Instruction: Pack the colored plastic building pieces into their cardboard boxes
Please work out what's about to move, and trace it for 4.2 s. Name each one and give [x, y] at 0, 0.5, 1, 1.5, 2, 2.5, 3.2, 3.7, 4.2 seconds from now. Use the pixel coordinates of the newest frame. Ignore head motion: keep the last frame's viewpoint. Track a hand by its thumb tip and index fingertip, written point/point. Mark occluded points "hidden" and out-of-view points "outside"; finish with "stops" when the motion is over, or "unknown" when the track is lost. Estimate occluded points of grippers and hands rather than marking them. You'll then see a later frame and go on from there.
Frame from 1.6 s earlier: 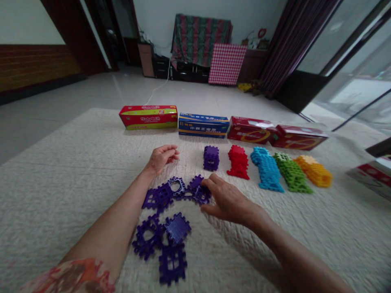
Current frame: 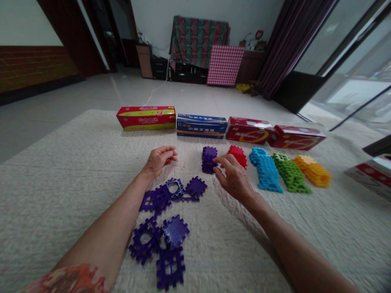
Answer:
purple solid square piece: [196, 186] [194, 188] [210, 166] stops
purple square piece with rounded hole: [174, 188] [174, 188] [174, 188] [174, 188] [174, 188] [174, 188] [173, 184] [204, 180] [211, 179]
left hand: [175, 153]/[175, 150] [172, 152]/[173, 148] [170, 151]/[172, 146] [170, 151]/[172, 147] [170, 151]/[172, 147] [170, 151]/[172, 146] [169, 150]/[171, 146] [168, 160]/[169, 157] [169, 159]/[169, 157]
right hand: [216, 168]/[212, 162] [203, 191]/[193, 188] [219, 170]/[214, 161] [215, 170]/[209, 165] [217, 166]/[213, 158] [188, 195]/[180, 184] [176, 181]/[176, 181] [209, 178]/[209, 176] [218, 187]/[215, 182]

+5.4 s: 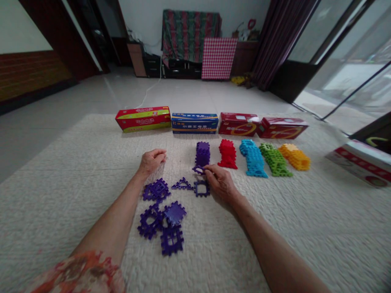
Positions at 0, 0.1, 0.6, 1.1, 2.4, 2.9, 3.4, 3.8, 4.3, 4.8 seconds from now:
purple square piece with rounded hole: [199, 170] [202, 172] [203, 173] [197, 181] [202, 161] [202, 161] [202, 161] hidden hidden hidden
purple square frame piece: [202, 188] [202, 188] [202, 188] [202, 188] [202, 188] [202, 188] [202, 186] [199, 163] stops
right hand: [206, 172]/[201, 170] [209, 169]/[204, 167] [209, 168]/[205, 166] [201, 186]/[199, 184] [205, 169]/[203, 160] [206, 179]/[203, 177] [209, 182]/[206, 183] [209, 163]/[207, 160] [209, 161]/[207, 158] [189, 184]/[184, 179]

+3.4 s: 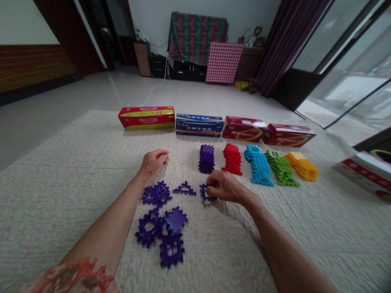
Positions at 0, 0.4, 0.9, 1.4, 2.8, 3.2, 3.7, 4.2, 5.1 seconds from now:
purple square frame piece: [207, 193] [205, 168] [204, 167] [204, 167] [204, 167] hidden hidden hidden hidden
purple square window piece: [160, 193] [160, 193] [160, 193] [160, 193] [193, 176] [206, 167] stops
left hand: [168, 156]/[169, 154] [167, 156]/[169, 154] [167, 156]/[169, 154] [167, 156]/[169, 154] [163, 153]/[165, 150] [163, 153]/[165, 150] [164, 153]/[165, 150] [163, 153]/[164, 149] [159, 150]/[160, 147]
right hand: [212, 188]/[209, 189] [213, 167]/[211, 164] [213, 166]/[212, 162] [192, 189]/[187, 184] [199, 176]/[195, 174] [215, 168]/[211, 163] [212, 172]/[206, 167] [208, 173]/[203, 168] [159, 197]/[157, 190]

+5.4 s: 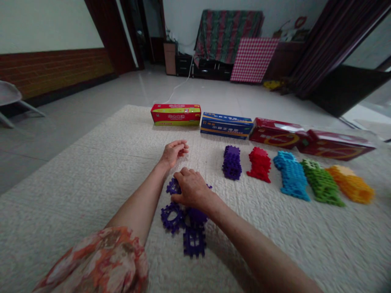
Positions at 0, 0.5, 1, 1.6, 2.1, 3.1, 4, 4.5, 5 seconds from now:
purple square window piece: [173, 186] [194, 168] [211, 159] [216, 164] [230, 172] stops
purple triangle piece: [188, 186] [192, 179] [203, 165] [196, 168] [197, 165] [198, 165] [199, 173] stops
purple square window piece: [194, 243] [194, 243] [194, 243] [194, 243] [194, 243] [194, 243] [194, 243] [200, 233] [201, 233]
purple square piece with arched hole: [172, 216] [172, 216] [172, 216] [172, 216] [172, 216] [172, 216] [169, 260] [176, 260] [181, 262]
purple square piece with round hole: [173, 220] [173, 220] [173, 220] [173, 220] [173, 220] [173, 220] [177, 222] [181, 221] [182, 222]
left hand: [185, 146]/[186, 143] [186, 146]/[186, 143] [194, 153]/[194, 153] [197, 165]/[203, 160] [195, 162]/[200, 157] [196, 162]/[200, 158] [179, 192]/[184, 186] [182, 192]/[186, 188] [183, 188]/[187, 184]
right hand: [173, 195]/[176, 181] [192, 169]/[191, 160] [211, 158]/[211, 152] [214, 171]/[218, 156] [235, 181]/[230, 164] [226, 190]/[219, 183] [194, 238]/[205, 196] [192, 239]/[205, 205] [194, 240]/[203, 208]

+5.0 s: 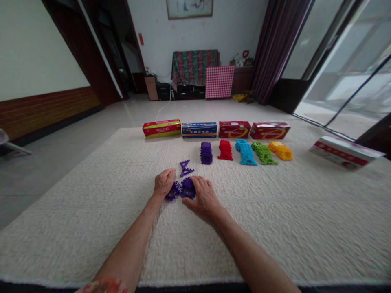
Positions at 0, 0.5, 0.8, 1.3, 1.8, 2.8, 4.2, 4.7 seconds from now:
purple solid square piece: [188, 186] [188, 185] [186, 184] [185, 179] [184, 183] [187, 178] [185, 178] [204, 160]
purple square window piece: [188, 193] [188, 191] hidden hidden hidden hidden hidden [195, 184]
purple square piece with arched hole: [173, 191] [173, 191] [174, 191] [173, 186] [175, 183] [179, 185] [177, 189] [179, 189]
left hand: [173, 172]/[176, 171] [175, 171]/[177, 173] [173, 171]/[176, 171] [167, 170]/[173, 168] [164, 166]/[172, 165] [170, 166]/[177, 167] [170, 169]/[174, 169] [171, 155]/[171, 154]
right hand: [185, 200]/[188, 179] [187, 196]/[187, 179] [183, 200]/[183, 178] [183, 192]/[183, 173] [181, 190]/[180, 176] [191, 189]/[187, 174] [194, 181]/[190, 179] [210, 165]/[203, 161]

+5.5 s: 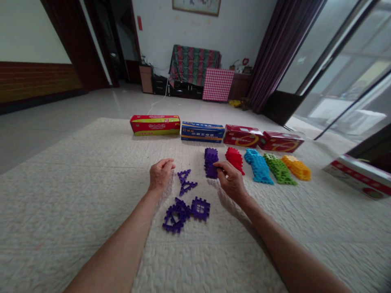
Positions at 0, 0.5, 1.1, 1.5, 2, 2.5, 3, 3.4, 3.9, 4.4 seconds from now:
purple square window piece: [200, 209] [200, 209] [200, 210] [197, 194] [201, 190] [212, 174] stops
purple square piece with arched hole: [176, 216] [176, 216] [176, 216] [176, 216] [176, 216] [176, 216] [176, 216] [176, 216] [176, 216] [176, 199]
right hand: [219, 169]/[212, 166] [215, 172]/[212, 166] [204, 220]/[197, 207] [202, 193]/[195, 194] [206, 188]/[199, 184] [219, 173]/[213, 170] [220, 173]/[212, 168] [214, 174]/[210, 170] [180, 238]/[170, 214] [181, 208]/[177, 204]

